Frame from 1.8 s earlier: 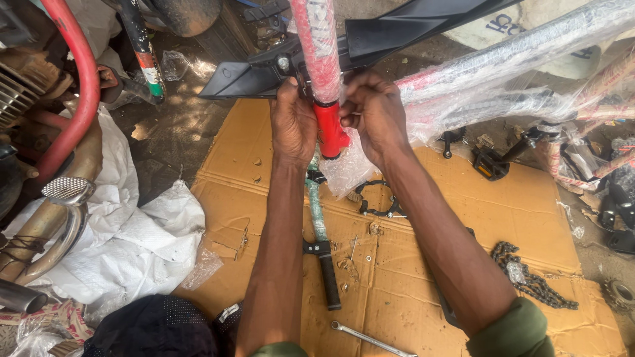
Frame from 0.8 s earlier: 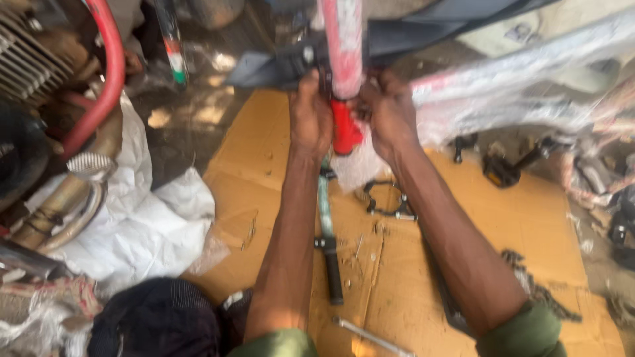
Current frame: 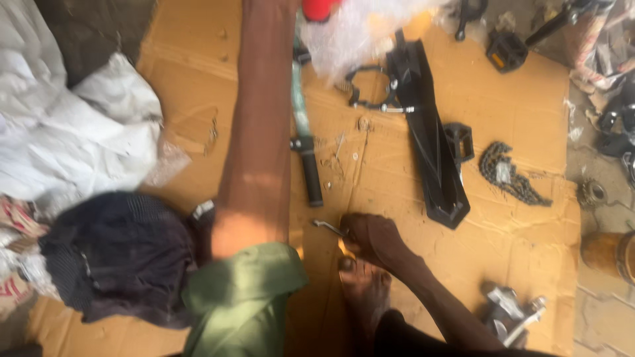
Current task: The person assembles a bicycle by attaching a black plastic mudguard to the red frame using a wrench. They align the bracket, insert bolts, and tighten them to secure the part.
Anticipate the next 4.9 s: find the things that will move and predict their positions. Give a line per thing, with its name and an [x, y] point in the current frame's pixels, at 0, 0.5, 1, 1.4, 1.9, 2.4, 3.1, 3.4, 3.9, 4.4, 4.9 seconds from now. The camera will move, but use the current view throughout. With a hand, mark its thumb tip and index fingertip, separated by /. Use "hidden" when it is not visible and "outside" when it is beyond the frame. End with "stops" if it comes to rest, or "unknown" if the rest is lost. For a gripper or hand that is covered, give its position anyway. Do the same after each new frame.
silver offset ring wrench: [346, 235] outside outside outside outside outside outside outside outside outside outside
right hand: [347, 238]/[349, 232] outside outside outside outside outside outside outside outside outside outside

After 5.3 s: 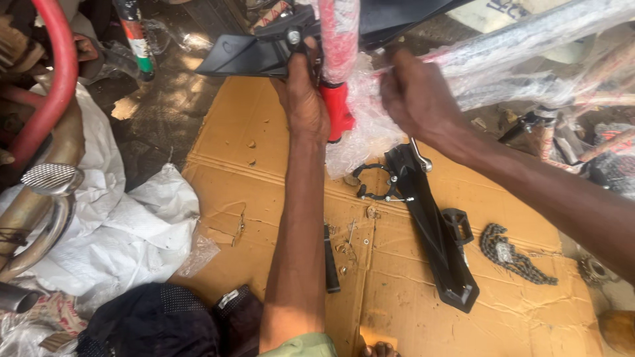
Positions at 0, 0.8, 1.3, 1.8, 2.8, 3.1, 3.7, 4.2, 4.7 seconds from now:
silver offset ring wrench: [405, 115] [399, 120] [366, 120] [399, 119] [401, 101] [376, 108] [395, 116] [377, 117] [389, 116]
right hand: [383, 81]/[381, 74] [385, 90]/[378, 85] [359, 84]/[354, 63] [380, 94]/[375, 68] [373, 79]/[370, 77] [368, 89]/[365, 63] [366, 80]/[360, 86] [360, 79]/[357, 60] [368, 75]/[361, 79]

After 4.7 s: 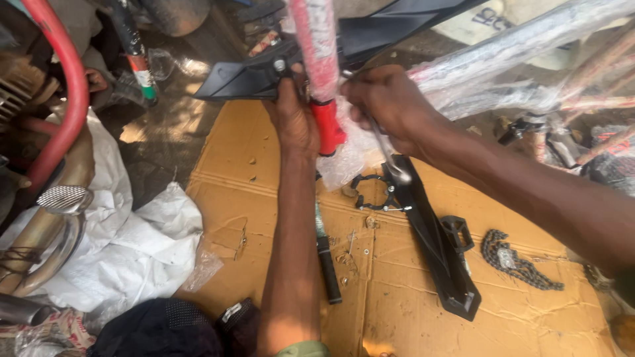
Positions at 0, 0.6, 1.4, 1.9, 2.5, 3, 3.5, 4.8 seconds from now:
silver offset ring wrench: [374, 128] [361, 132] [369, 125] [363, 140] [361, 128] [372, 139] [359, 127] [361, 126]
left hand: [291, 76]/[278, 59] [291, 73]/[279, 58] [295, 70]/[282, 57] [283, 79]/[277, 65] [276, 79]/[286, 73] [275, 77]/[289, 75] [278, 78]/[289, 76] [272, 77]/[263, 77]
right hand: [350, 91]/[346, 94] [343, 95]/[338, 86] [357, 105]/[347, 90] [349, 95]/[338, 115] [350, 101]/[337, 105] [361, 97]/[357, 112] [351, 93]/[343, 107] [350, 95]/[346, 109]

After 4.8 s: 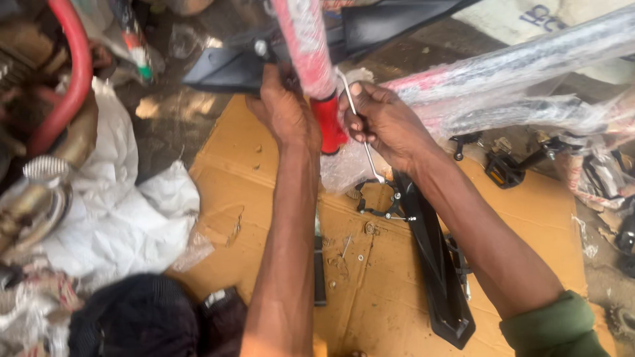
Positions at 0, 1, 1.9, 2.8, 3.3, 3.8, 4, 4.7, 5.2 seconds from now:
silver offset ring wrench: [359, 127] [368, 138] [368, 114] [362, 131] [355, 129] [362, 130] [354, 129] [354, 125] [360, 129]
left hand: [273, 65]/[264, 63] [271, 56]/[274, 54] [275, 61]/[268, 53] [276, 58]/[273, 49] [277, 58]/[270, 52] [268, 59]/[274, 54] [266, 60]/[275, 56] [273, 57]/[269, 50] [276, 56]/[270, 46]
right hand: [351, 91]/[344, 107] [360, 94]/[354, 97] [357, 90]/[347, 88] [354, 100]/[347, 107] [348, 101]/[344, 105] [354, 99]/[349, 111] [352, 93]/[343, 110] [348, 95]/[343, 107] [355, 99]/[350, 109]

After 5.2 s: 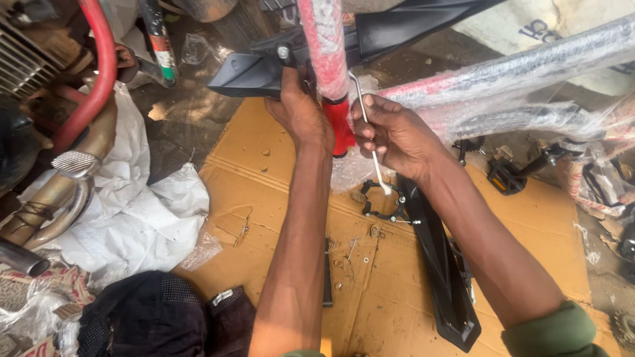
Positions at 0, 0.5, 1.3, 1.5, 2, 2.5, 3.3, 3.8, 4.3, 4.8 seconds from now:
silver offset ring wrench: [369, 134] [376, 131] [369, 130] [370, 135] [365, 130] [375, 135] [376, 121] [364, 131] [368, 133] [371, 132]
right hand: [365, 105]/[359, 115] [372, 96]/[364, 105] [364, 105]/[360, 114] [360, 91]/[353, 97] [357, 105]/[353, 113] [365, 111]/[359, 117] [372, 91]/[363, 95] [358, 107]/[352, 115] [363, 105]/[357, 117] [368, 99]/[360, 108]

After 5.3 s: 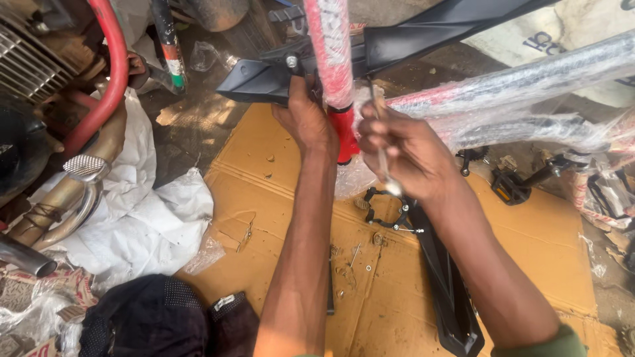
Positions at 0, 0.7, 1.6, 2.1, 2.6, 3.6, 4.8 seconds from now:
silver offset ring wrench: [380, 139] [376, 153] [366, 146] [367, 141] [376, 140] [379, 120] [381, 109]
right hand: [375, 112]/[369, 112] [372, 121]/[366, 127] [364, 121]/[359, 117] [364, 123]/[360, 129] [372, 124]/[362, 132] [371, 105]/[362, 100] [373, 97]/[372, 96]

